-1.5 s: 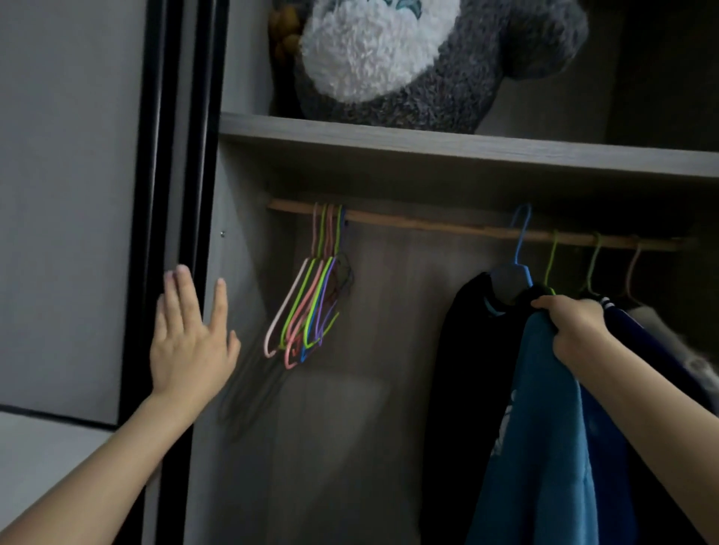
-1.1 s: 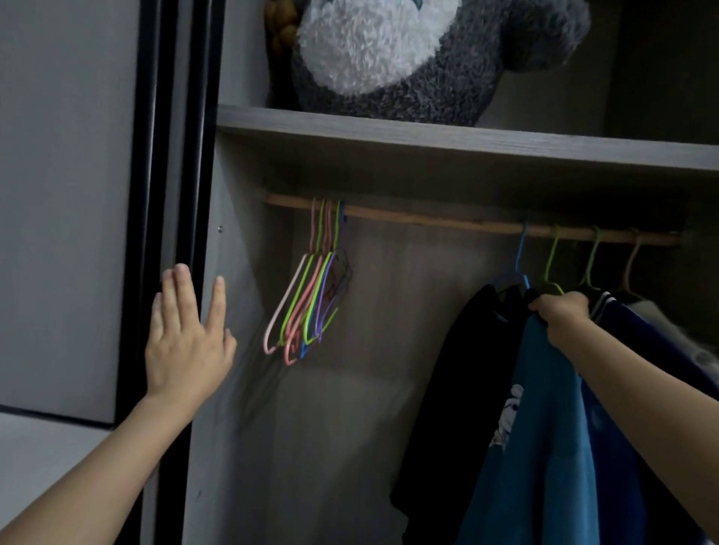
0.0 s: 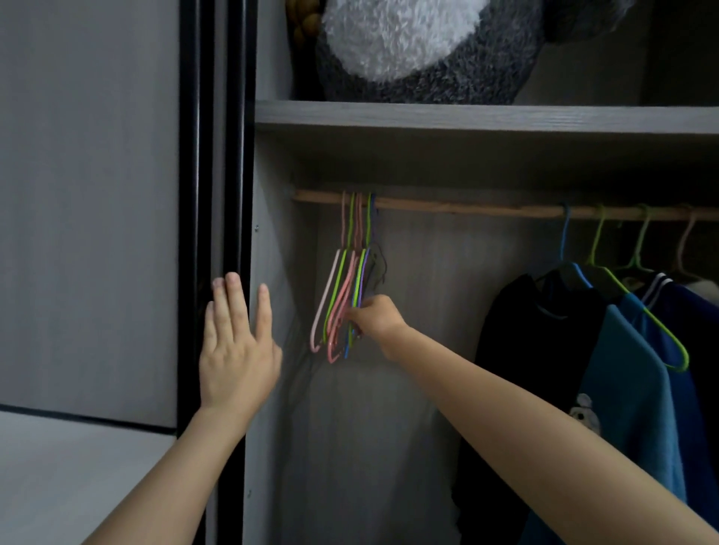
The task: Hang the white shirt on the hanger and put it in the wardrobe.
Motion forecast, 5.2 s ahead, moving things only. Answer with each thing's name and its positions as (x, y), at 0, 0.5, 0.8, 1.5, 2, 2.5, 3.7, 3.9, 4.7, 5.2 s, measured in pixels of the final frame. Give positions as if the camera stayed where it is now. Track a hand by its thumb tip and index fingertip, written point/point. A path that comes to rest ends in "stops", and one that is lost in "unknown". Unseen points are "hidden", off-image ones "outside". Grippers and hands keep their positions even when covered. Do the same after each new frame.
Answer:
purple wire hanger: (364, 275) (397, 241) (422, 259) outside hidden hidden hidden hidden hidden hidden
left hand: (269, 334)/(254, 284) (266, 336)/(255, 283) (269, 333)/(256, 282) (690, 437)/(622, 355) unknown
right hand: (343, 312)/(352, 323) (408, 265)/(405, 284) (471, 272)/(470, 298) outside unknown

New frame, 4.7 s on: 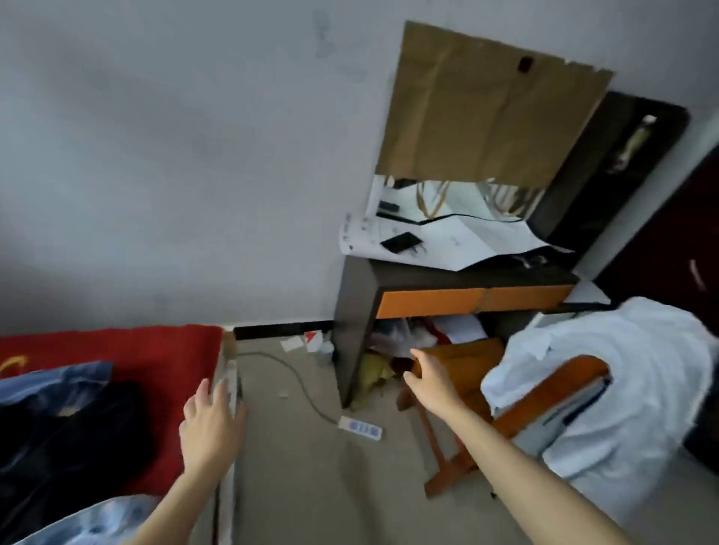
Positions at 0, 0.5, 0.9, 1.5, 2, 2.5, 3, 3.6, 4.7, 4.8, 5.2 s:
white collared shirt: (624, 393) (624, 393) (636, 385) (667, 373) (459, 364) outside hidden hidden hidden hidden hidden
left hand: (240, 404)/(220, 379) (518, 365)/(501, 336) (597, 386)/(579, 339) (622, 347)/(601, 319) (386, 346)/(395, 355) unknown
right hand: (403, 369)/(408, 348) (644, 372)/(677, 350) (640, 376)/(684, 348) (689, 314)/(668, 293) (451, 278)/(443, 263) outside outside unknown

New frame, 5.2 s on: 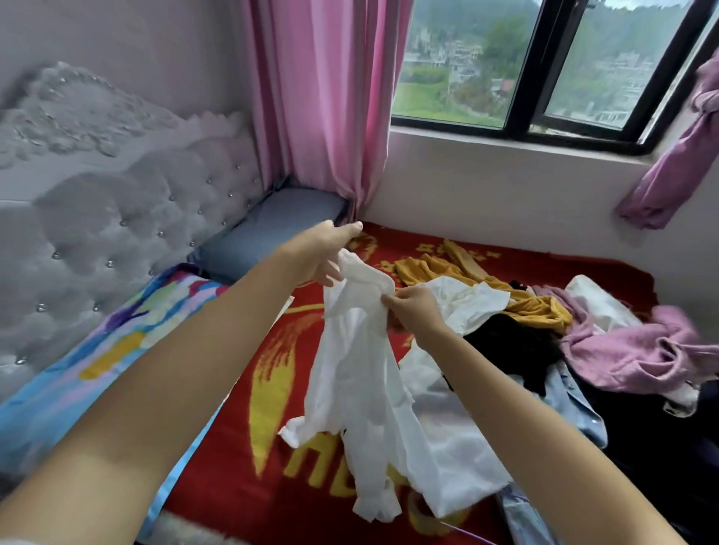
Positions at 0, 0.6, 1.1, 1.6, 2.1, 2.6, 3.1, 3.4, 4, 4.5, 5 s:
purple wire hanger: (472, 532) (472, 532) (472, 532) (472, 532) (472, 532) (472, 532) (472, 532) (472, 532) (521, 495) (528, 495) (598, 380)
white collared shirt: (371, 393) (386, 357) (413, 332) (399, 363) (370, 350) (385, 373) (394, 349) (387, 420) (422, 422) (421, 425) (411, 417)
left hand: (359, 226)/(339, 230) (390, 273)/(345, 234) (421, 294)/(381, 251) (373, 284)/(364, 287) (291, 254)/(288, 246) (297, 252)/(299, 257) (312, 259)/(306, 260) (312, 357)/(317, 355) (363, 427)/(366, 421) (355, 407)/(354, 403) (365, 344)/(367, 338)
right hand: (387, 300)/(394, 314) (391, 168)/(384, 180) (454, 150)/(450, 156) (514, 263)/(522, 276) (475, 304)/(475, 283) (511, 294)/(511, 295) (534, 257)/(525, 255) (513, 422)/(510, 425) (534, 510)/(528, 502) (555, 511)/(545, 508) (609, 416)/(602, 405)

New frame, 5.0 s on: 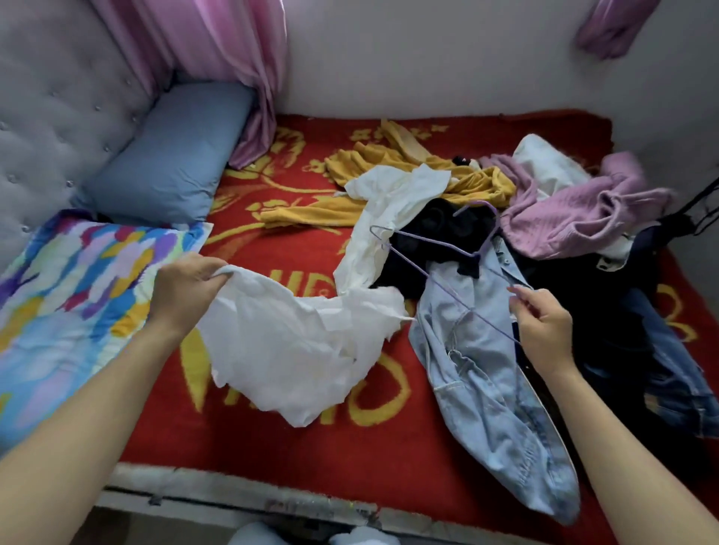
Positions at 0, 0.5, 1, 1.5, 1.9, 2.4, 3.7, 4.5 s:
purple wire hanger: (463, 275) hidden hidden hidden hidden hidden outside outside
white collared shirt: (298, 343) (262, 357) (217, 379) (169, 245) (136, 191) (128, 191) (80, 250) (145, 235)
left hand: (224, 275)/(226, 268) (187, 176)/(192, 180) (249, 91)/(260, 94) (50, 47)/outside outside unknown
right hand: (512, 299)/(507, 288) (486, 279)/(472, 266) (360, 201)/(339, 190) (441, 114)/(422, 83) (501, 100)/(486, 66) (448, 70)/(430, 39) (255, 266)/(280, 180) outside

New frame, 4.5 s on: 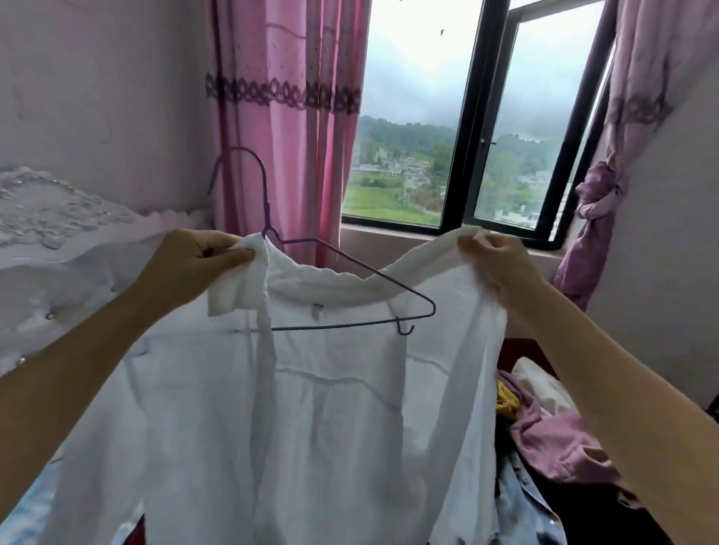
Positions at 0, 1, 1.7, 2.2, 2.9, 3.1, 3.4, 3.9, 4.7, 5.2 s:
purple wire hanger: (281, 281) (267, 176) (328, 195) (317, 159) (199, 188) (49, 181) outside hidden hidden hidden
white collared shirt: (303, 399) (294, 316) (290, 343) (290, 351) (179, 371) (66, 395) outside hidden hidden hidden
left hand: (249, 250)/(256, 247) (229, 144)/(220, 116) (218, 195)/(217, 200) (216, 150)/(208, 138) (47, 166)/(24, 166) outside unknown
right hand: (456, 240)/(456, 251) (414, 168)/(412, 184) (413, 182)/(422, 204) (361, 227)/(357, 147) (295, 205)/(272, 125) (220, 186)/(179, 145) outside unknown

